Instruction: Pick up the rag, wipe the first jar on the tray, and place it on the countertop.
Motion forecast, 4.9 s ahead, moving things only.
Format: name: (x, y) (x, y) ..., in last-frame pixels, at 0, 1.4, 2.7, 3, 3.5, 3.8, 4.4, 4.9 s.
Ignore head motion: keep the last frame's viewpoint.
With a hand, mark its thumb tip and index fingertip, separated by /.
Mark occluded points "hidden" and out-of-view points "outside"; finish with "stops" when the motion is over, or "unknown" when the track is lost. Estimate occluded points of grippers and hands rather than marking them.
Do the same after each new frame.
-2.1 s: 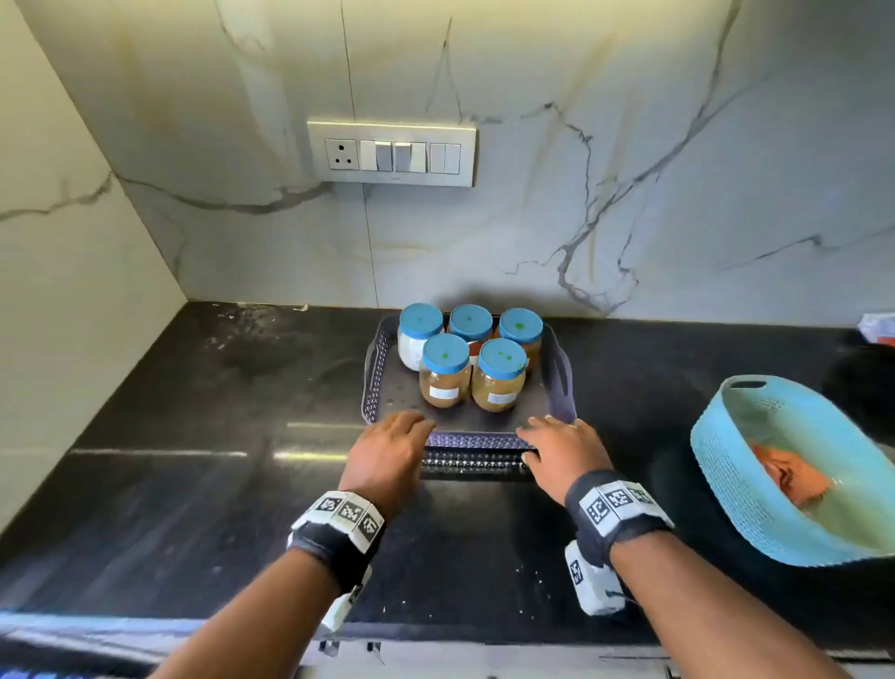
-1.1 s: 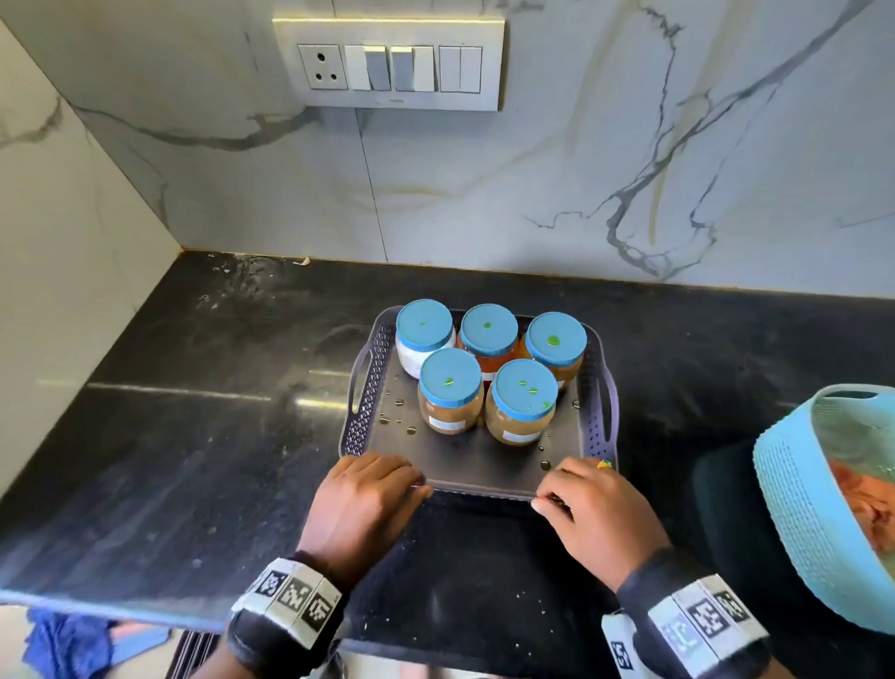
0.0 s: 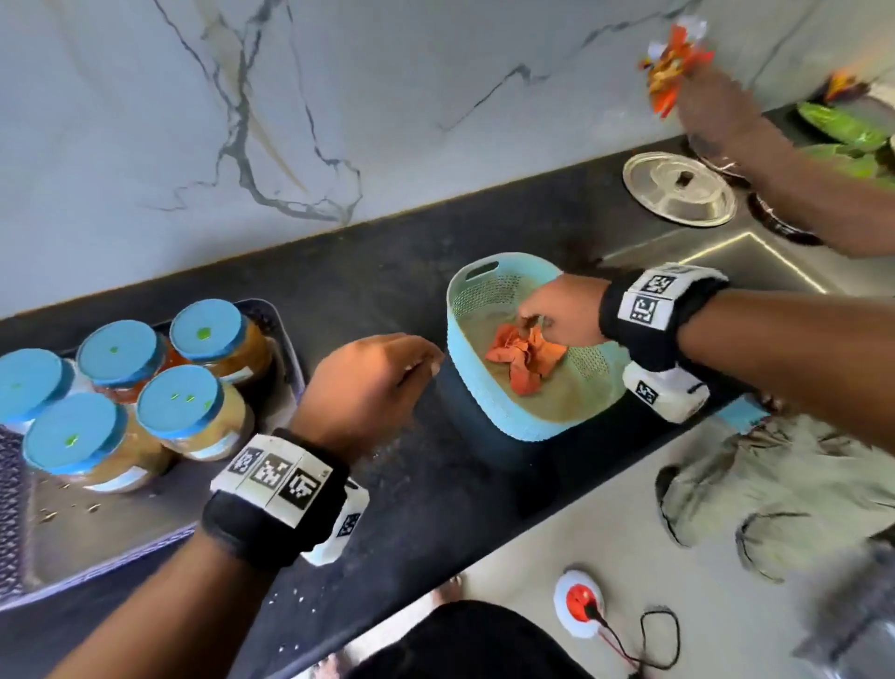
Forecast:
orange rag: (526, 353) (320, 374) (203, 332) (154, 358) (49, 368) outside (41, 466) (69, 433)
blue-lidded jar of brown powder: (95, 445) (95, 445) (84, 446) (38, 445) outside outside outside outside
left hand: (431, 364)/(441, 362) (115, 491)/(137, 485) (139, 473)/(70, 426) (101, 468)/(26, 413) (20, 480)/outside outside outside outside
right hand: (547, 331)/(533, 337) (308, 369)/(289, 353) (180, 364)/(162, 311) (103, 389)/(120, 343) outside outside outside outside

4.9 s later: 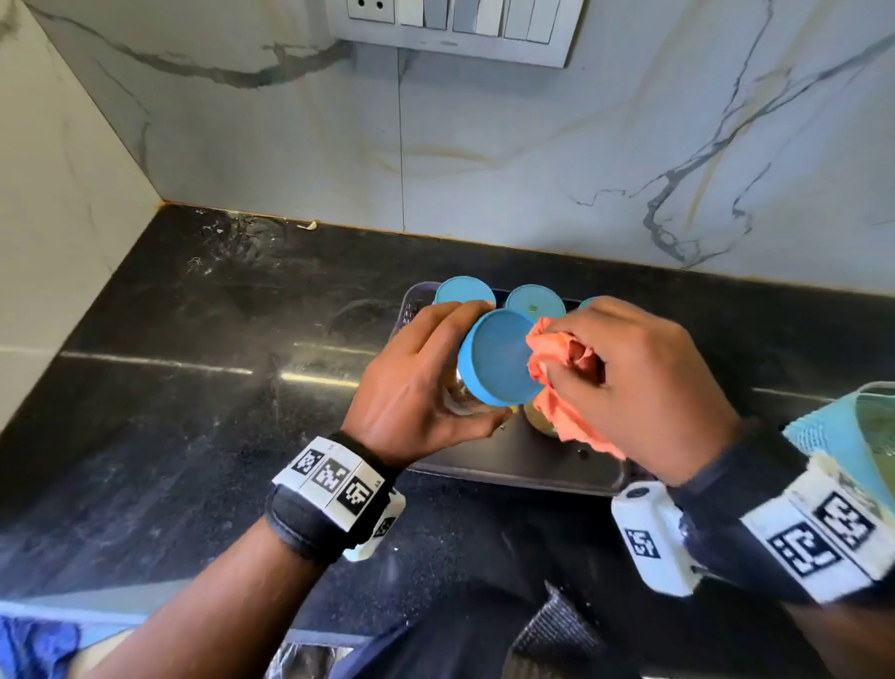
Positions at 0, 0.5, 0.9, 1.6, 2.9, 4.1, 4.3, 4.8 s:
orange rag: (562, 381) (563, 364) (569, 368) (542, 402) (566, 364) (575, 370) (560, 387) (596, 351)
blue-lidded jar of brown powder: (495, 364) (504, 366) (500, 354) (499, 340) (515, 342) (533, 341) (529, 334) (534, 343)
left hand: (509, 408)/(484, 310) (513, 412)/(493, 315) (512, 398)/(487, 303) (517, 383)/(490, 291) (526, 392)/(507, 292) (547, 393)/(529, 291) (550, 391)/(526, 288) (541, 396)/(530, 294)
right hand: (548, 358)/(542, 343) (549, 325)/(545, 324) (557, 334)/(546, 332) (527, 380)/(522, 368) (549, 330)/(541, 320) (562, 336)/(551, 323) (540, 352)/(528, 339) (585, 323)/(581, 301)

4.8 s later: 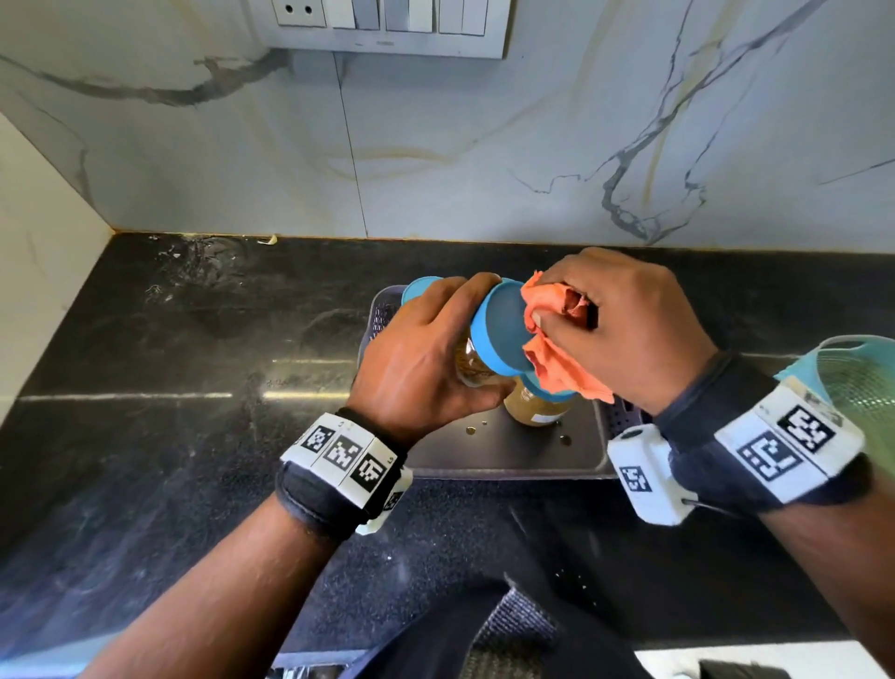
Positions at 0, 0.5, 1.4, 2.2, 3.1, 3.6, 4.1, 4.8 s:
orange rag: (558, 336) (506, 369) (544, 298) (524, 356) (482, 363) (478, 339) (463, 356) (502, 275)
blue-lidded jar of brown powder: (498, 335) (482, 313) (479, 315) (471, 314) (458, 311) (446, 319) (434, 317) (452, 314)
left hand: (512, 386)/(490, 287) (510, 360)/(477, 266) (487, 352)/(470, 282) (492, 333)/(446, 254) (442, 272)/(434, 247) (433, 279)/(426, 254) (429, 279)/(422, 258) (447, 282)/(444, 249)
right hand: (545, 310)/(538, 289) (485, 332)/(491, 324) (539, 281)/(528, 245) (536, 346)/(505, 319) (491, 373)/(469, 375) (495, 343)/(464, 345) (473, 360)/(453, 357) (510, 262)/(484, 244)

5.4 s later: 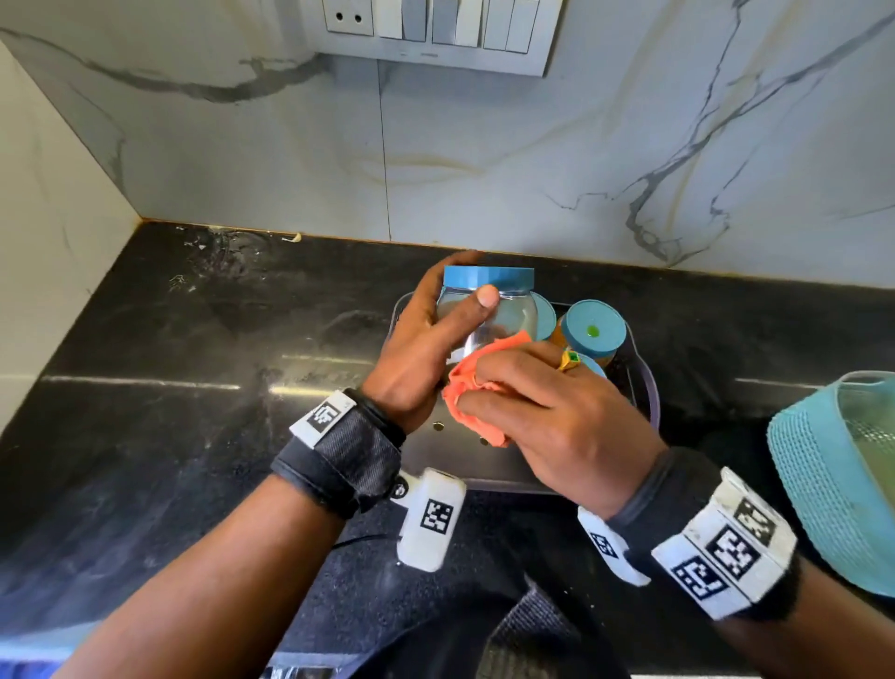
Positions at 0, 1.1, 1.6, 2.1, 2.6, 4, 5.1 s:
orange rag: (480, 385) (602, 320) (634, 346) (626, 340) (638, 322) (592, 408) (588, 401)
blue-lidded jar of brown powder: (487, 330) (538, 347) (562, 340) (563, 359) (572, 344) (565, 329) (575, 324)
left hand: (493, 296)/(479, 268) (544, 297)/(535, 284) (558, 288)/(555, 270) (580, 317)/(555, 324) (577, 301)/(558, 305) (574, 303)/(546, 290) (594, 291)/(554, 287)
right hand: (489, 387)/(468, 388) (615, 318)/(589, 298) (632, 343)/(611, 331) (629, 334)/(606, 327) (654, 323)/(625, 308) (600, 407)/(574, 405) (595, 398)/(575, 402)

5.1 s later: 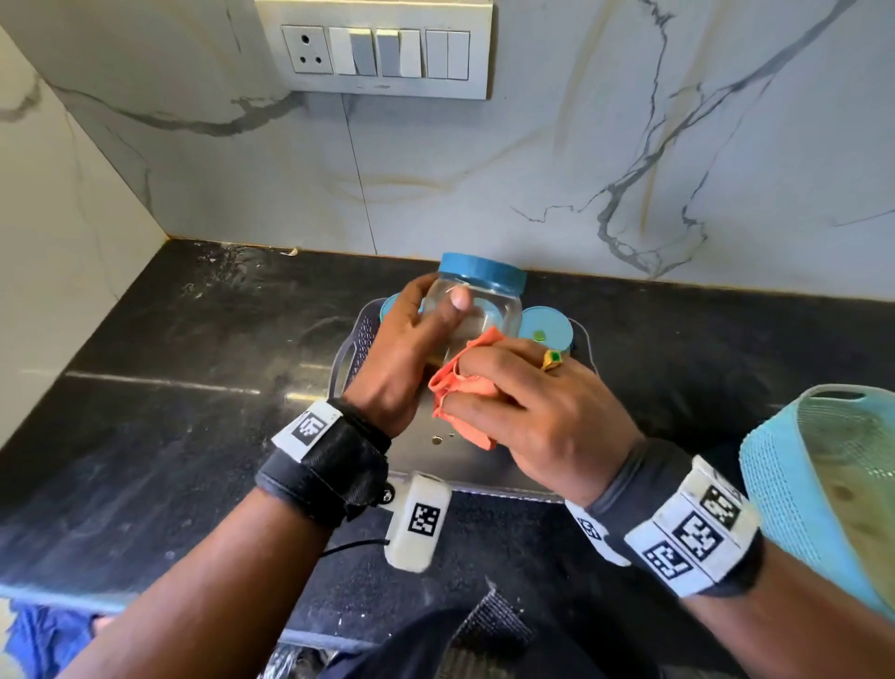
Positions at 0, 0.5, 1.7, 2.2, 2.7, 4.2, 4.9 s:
orange rag: (466, 388) (485, 378) (496, 358) (559, 298) (491, 385) (493, 353) (351, 427)
blue-lidded jar of brown powder: (473, 319) (471, 322) (481, 327) (500, 311) (492, 330) (460, 360) (256, 385)
left hand: (469, 285)/(467, 287) (461, 283)/(484, 295) (480, 304)/(479, 315) (484, 266)/(492, 276) (505, 308)/(481, 289) (458, 327)/(465, 309) (255, 394)/(252, 315)
right hand: (471, 385)/(455, 389) (490, 372)/(466, 377) (497, 354)/(481, 360) (565, 301)/(540, 292) (488, 392)/(472, 390) (495, 351)/(475, 360) (380, 441)/(326, 431)

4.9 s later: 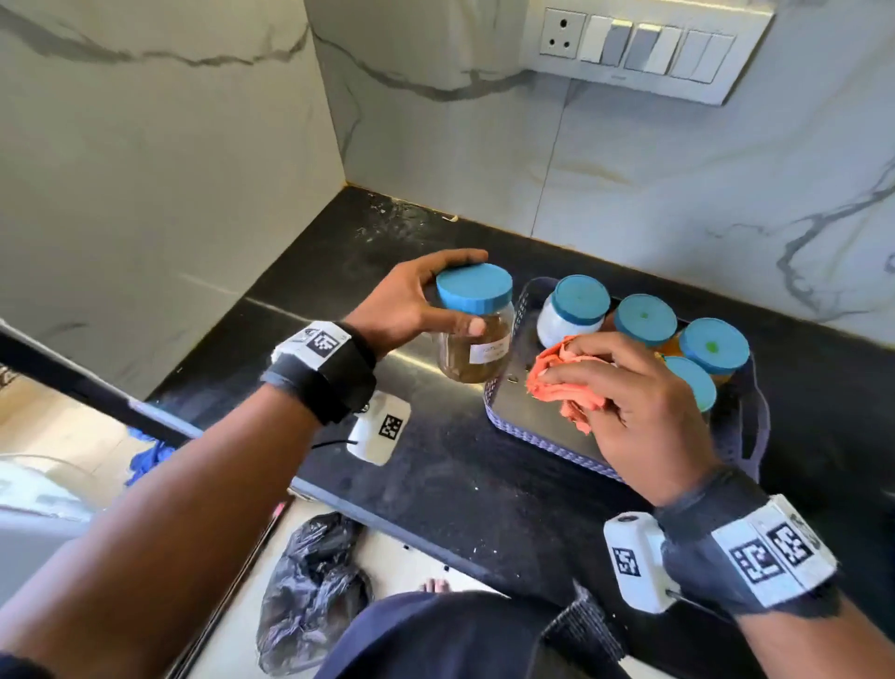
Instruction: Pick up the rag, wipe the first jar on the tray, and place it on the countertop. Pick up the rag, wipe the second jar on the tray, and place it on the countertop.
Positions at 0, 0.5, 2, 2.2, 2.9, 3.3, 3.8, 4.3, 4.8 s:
orange rag: (566, 378) (541, 388) outside outside (713, 376) (676, 348) (645, 356) (692, 365) (683, 373)
blue-lidded jar of brown powder: (475, 323) (375, 313) stops
blue-lidded jar of tan powder: (685, 391) (685, 391) (697, 398) (698, 396) (658, 372) (658, 371) (658, 341) (668, 370) (675, 377)
left hand: (482, 330)/(479, 262) (364, 332)/(383, 275) (703, 444)/(665, 354) (699, 430)/(669, 362) (665, 418)/(639, 328) (657, 407)/(661, 327) (647, 399)/(648, 317) (652, 417)/(667, 331) (664, 424)/(680, 338)
right hand: (584, 398)/(551, 375) (551, 399)/(522, 380) outside outside (722, 383)/(727, 354) (693, 348)/(672, 326) (661, 371)/(656, 343) (698, 367)/(690, 350) (693, 374)/(690, 355)

